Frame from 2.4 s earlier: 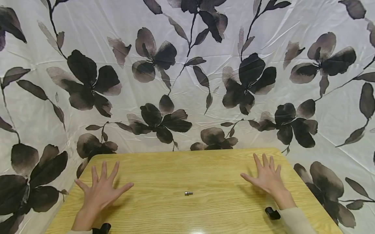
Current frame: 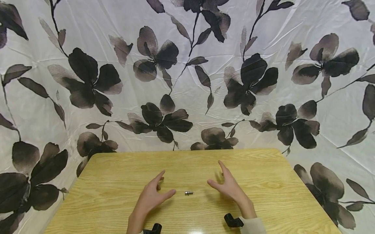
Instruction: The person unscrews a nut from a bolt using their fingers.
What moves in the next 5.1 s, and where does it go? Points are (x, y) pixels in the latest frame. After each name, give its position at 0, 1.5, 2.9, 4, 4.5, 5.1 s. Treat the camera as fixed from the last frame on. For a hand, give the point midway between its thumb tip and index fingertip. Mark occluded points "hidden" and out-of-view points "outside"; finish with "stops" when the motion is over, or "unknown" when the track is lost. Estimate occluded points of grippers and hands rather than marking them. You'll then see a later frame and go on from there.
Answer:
silver metal bolt: (189, 193) (189, 193) (188, 194) (187, 195) (187, 190) (188, 178)
small silver hex nut: (187, 193) (187, 193) (188, 194) (188, 195) (188, 190) (188, 178)
left hand: (165, 178) (175, 188) (181, 195) (182, 195) (182, 190) (181, 179)
right hand: (208, 168) (192, 181) (187, 194) (184, 195) (186, 190) (185, 177)

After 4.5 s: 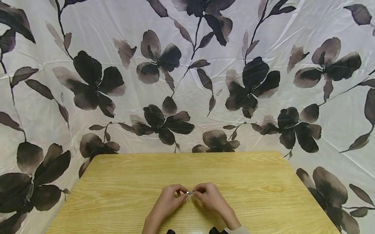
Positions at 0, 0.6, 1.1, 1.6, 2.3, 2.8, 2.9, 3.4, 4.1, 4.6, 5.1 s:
silver metal bolt: (189, 192) (189, 180) stops
small silver hex nut: (189, 192) (189, 180) (188, 177) (187, 178) (189, 178) stops
left hand: (183, 192) (182, 181) (182, 178) (181, 178) (183, 179) stops
right hand: (187, 192) (186, 179) (186, 176) (185, 176) stops

